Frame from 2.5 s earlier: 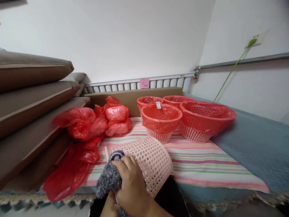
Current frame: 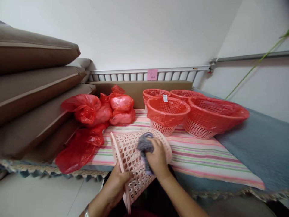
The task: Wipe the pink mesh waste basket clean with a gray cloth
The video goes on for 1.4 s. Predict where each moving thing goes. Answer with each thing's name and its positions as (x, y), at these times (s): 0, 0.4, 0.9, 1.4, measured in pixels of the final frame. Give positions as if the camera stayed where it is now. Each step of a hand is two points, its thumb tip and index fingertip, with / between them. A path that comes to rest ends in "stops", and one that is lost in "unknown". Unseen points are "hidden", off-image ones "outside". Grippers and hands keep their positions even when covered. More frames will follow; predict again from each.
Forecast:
gray cloth: (145, 148) (144, 142) (157, 139) (117, 154)
left hand: (136, 171)/(133, 151) (137, 185)/(133, 166) (136, 185)/(134, 160) unknown
right hand: (148, 151)/(143, 140) (148, 149)/(141, 138) (162, 140)/(158, 132) (127, 157)/(120, 143)

